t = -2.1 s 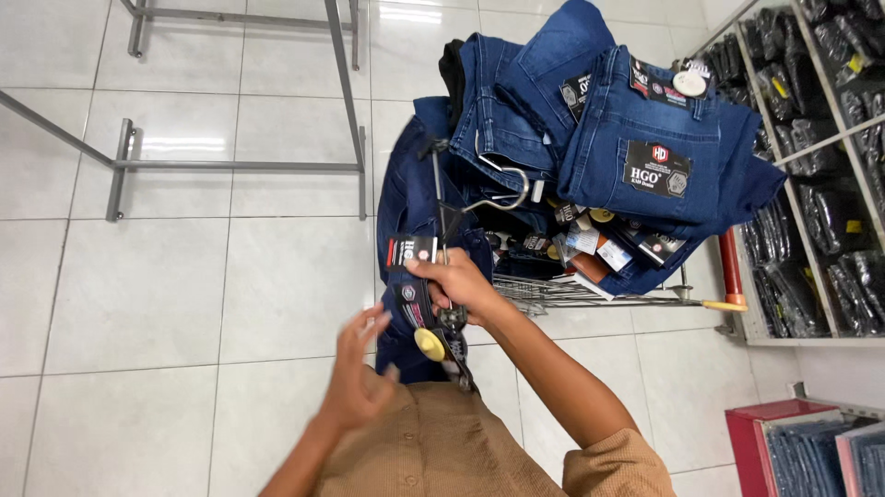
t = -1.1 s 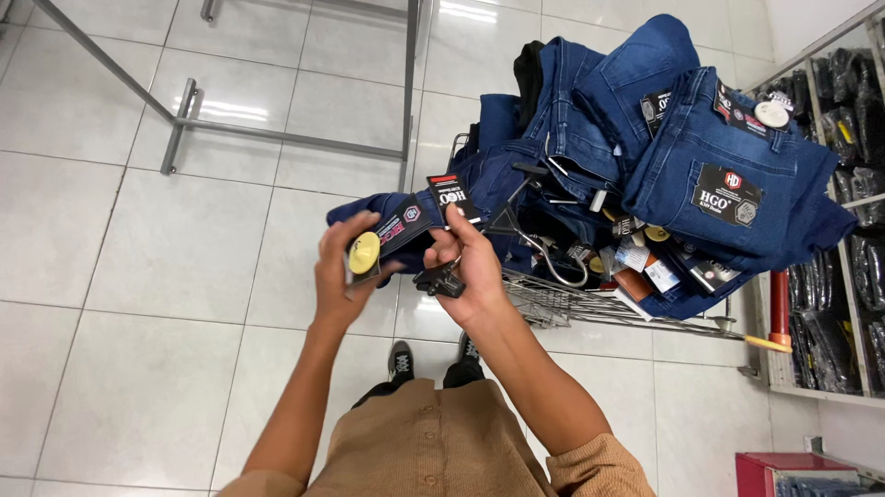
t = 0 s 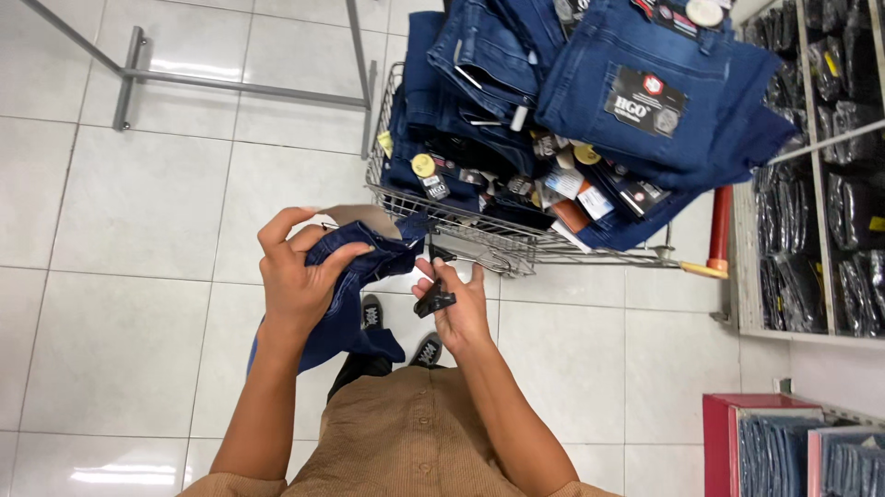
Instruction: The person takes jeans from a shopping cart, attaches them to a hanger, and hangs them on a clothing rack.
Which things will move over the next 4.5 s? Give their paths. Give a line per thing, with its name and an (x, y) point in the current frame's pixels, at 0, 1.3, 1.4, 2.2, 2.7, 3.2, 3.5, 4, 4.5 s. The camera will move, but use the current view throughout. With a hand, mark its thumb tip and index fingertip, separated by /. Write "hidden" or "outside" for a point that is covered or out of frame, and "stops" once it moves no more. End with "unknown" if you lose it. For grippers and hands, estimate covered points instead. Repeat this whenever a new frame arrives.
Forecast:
dark navy jeans: (346, 283) (463, 281) (460, 275) (463, 268) (461, 272) (466, 280) (461, 278) (427, 263) (417, 292)
black and metal clip hanger: (437, 262) (536, 278) (537, 276) (556, 280) (553, 286) (548, 284) (537, 276) (496, 276) (432, 271)
left hand: (358, 241)/(308, 211) (485, 254)/(487, 235) (480, 247)/(482, 234) (492, 248)/(464, 225) (494, 224)/(468, 220) (510, 235)/(482, 231) (504, 236)/(474, 232) (420, 181)/(402, 196) (384, 259)/(370, 239)
right hand: (437, 261)/(465, 264) (504, 278)/(510, 242) (508, 274)/(516, 240) (519, 266)/(524, 240) (517, 273)/(524, 256) (499, 272)/(510, 249) (493, 265)/(503, 234) (461, 258)/(469, 264) (427, 244)/(441, 256)

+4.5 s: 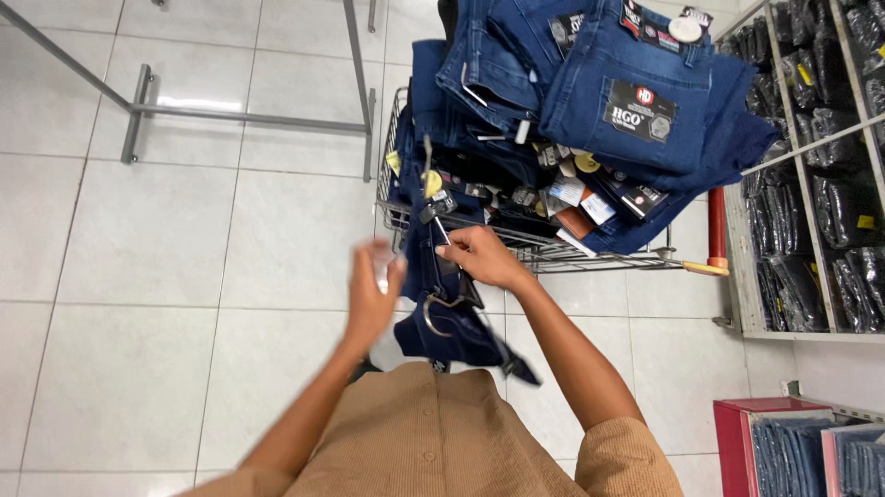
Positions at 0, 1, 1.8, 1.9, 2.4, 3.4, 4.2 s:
dark navy jeans: (436, 297) (245, 258) (172, 79) (178, 42) outside outside outside
black and metal clip hanger: (449, 276) (228, 221) outside outside outside outside outside
left hand: (406, 264)/(392, 246) (194, 256)/(210, 249) (105, 14)/(122, 15) outside outside outside outside
right hand: (444, 250)/(458, 261) (296, 211)/(307, 208) (231, 58)/(234, 54) (217, 9)/(221, 1) outside outside outside

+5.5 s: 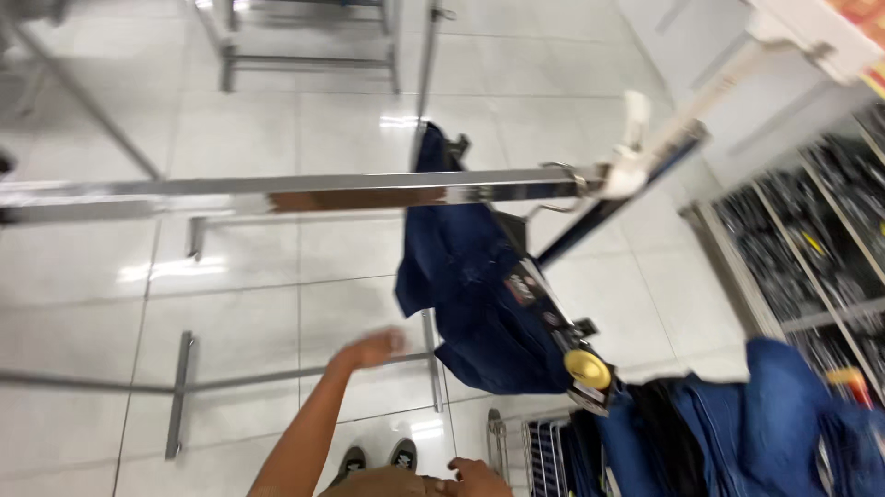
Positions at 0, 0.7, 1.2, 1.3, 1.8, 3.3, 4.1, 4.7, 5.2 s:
black and metal clip hanger: hidden hidden outside (16, 266) (21, 246) outside outside (821, 433) (817, 426)
left hand: (404, 346)/(403, 340) (122, 414)/(111, 378) outside/(21, 439) outside/(26, 444) outside/(35, 444) outside outside outside/(772, 491) (817, 496)/(765, 494)
right hand: (435, 484)/(448, 467) (133, 312)/(129, 299) outside (10, 220)/(19, 248) (5, 202)/(13, 243) outside outside outside/(878, 466) outside

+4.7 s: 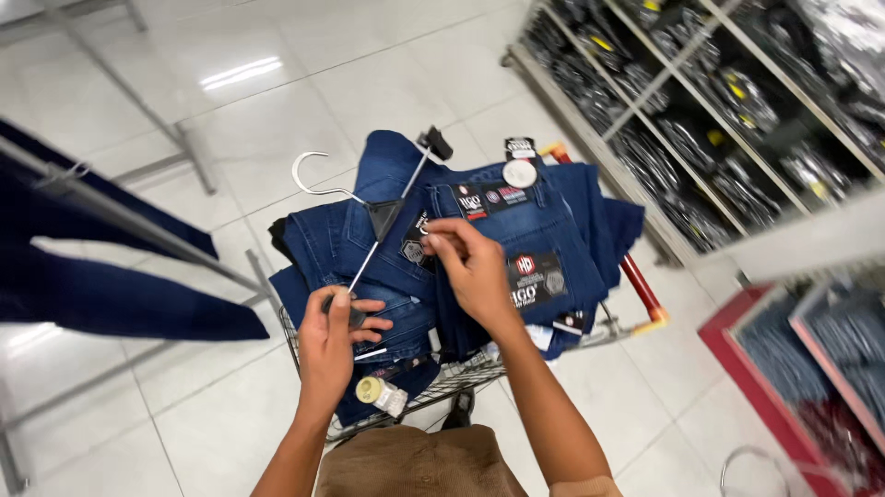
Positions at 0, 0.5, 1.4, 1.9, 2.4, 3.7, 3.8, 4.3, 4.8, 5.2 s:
blue jeans with HGO labels and white round tag: (512, 255) (512, 255) (515, 276) (469, 472) outside outside outside outside outside outside
left hand: (342, 294)/(352, 295) (377, 282)/(341, 300) (474, 240)/(438, 227) (426, 488)/(397, 494) outside outside outside outside outside outside
right hand: (435, 236)/(426, 228) (558, 197)/(556, 193) (559, 211)/(572, 189) (503, 393)/(516, 377) outside outside outside outside outside (450, 494)/(442, 476)

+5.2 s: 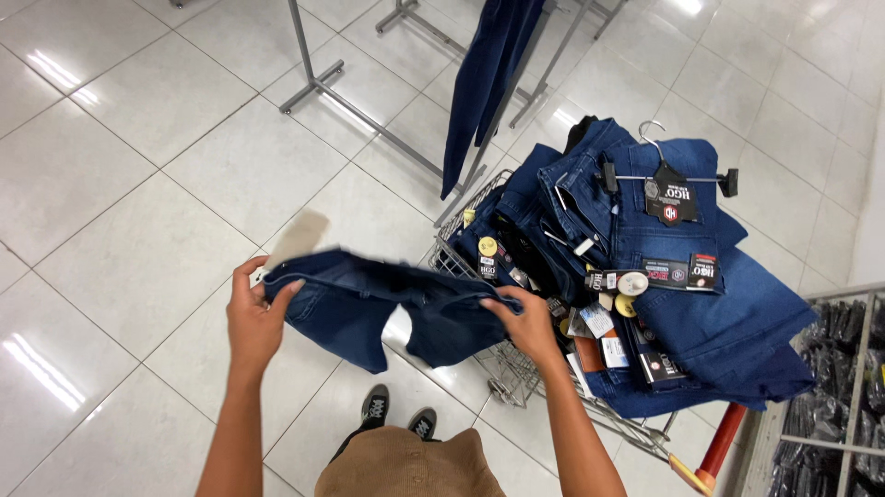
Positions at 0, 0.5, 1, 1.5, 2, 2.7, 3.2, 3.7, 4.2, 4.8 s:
blue jeans with HGO labels and white round tag: (387, 301) (394, 306) (391, 317) (388, 321) (376, 315) (353, 318) (383, 320) (428, 319) (475, 325) (505, 329)
left hand: (300, 288)/(270, 260) (301, 304)/(280, 271) (296, 308)/(286, 283) (297, 314)/(286, 307) (286, 297)/(278, 285) (267, 275)/(256, 265) (288, 258)/(285, 264) (318, 245)/(322, 267) (415, 259)/(390, 251) (475, 266)/(455, 258)
right hand: (480, 307)/(487, 298) (491, 309)/(493, 306) (498, 315)/(492, 306) (498, 308)/(496, 307) (485, 320)/(483, 316) (456, 324)/(458, 315) (517, 323)/(501, 333) (575, 329)/(560, 352) (606, 355)/(585, 376) (601, 358)/(592, 368)

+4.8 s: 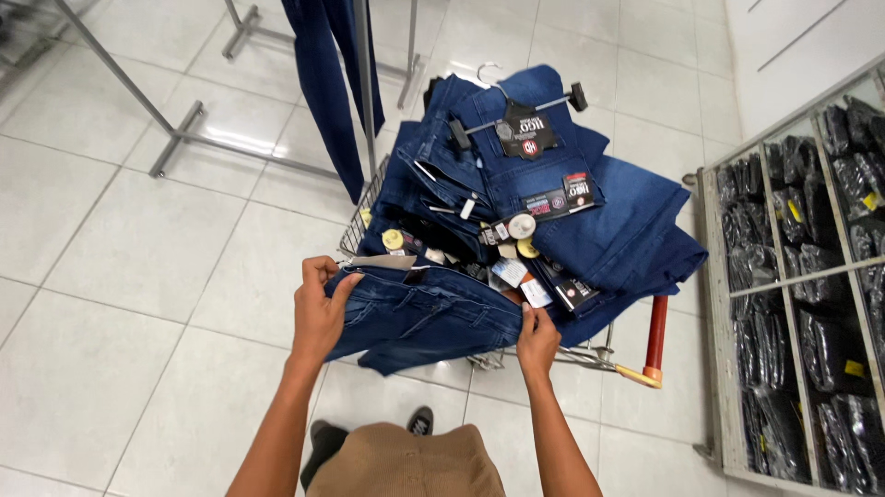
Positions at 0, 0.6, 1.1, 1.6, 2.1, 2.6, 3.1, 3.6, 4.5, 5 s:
blue jeans with HGO labels and white round tag: (422, 318) (414, 289) (377, 257) (396, 249) (415, 266) (401, 279) (398, 287) (401, 309) (417, 297) (413, 292)
black and metal clip hanger: (516, 112) (516, 112) (524, 108) (584, 98) (625, 189) (520, 280) (486, 294) (478, 313) (479, 324) (476, 309)
left hand: (355, 273)/(332, 272) (396, 252)/(383, 236) (371, 240)/(373, 215) (376, 222)/(373, 194) (386, 226)/(401, 209) (389, 237)/(399, 223) (397, 266)/(402, 244) (404, 298)/(408, 275) (401, 281)/(407, 250) (397, 286)/(406, 258)
right hand: (528, 303)/(525, 316) (477, 157)/(467, 136) (458, 150)/(461, 111) (557, 84)/(580, 55) (706, 84)/(713, 78) (407, 269)/(419, 251) (413, 272)/(407, 268) (421, 297)/(417, 294) (478, 284)/(461, 258) (444, 305)/(444, 281)

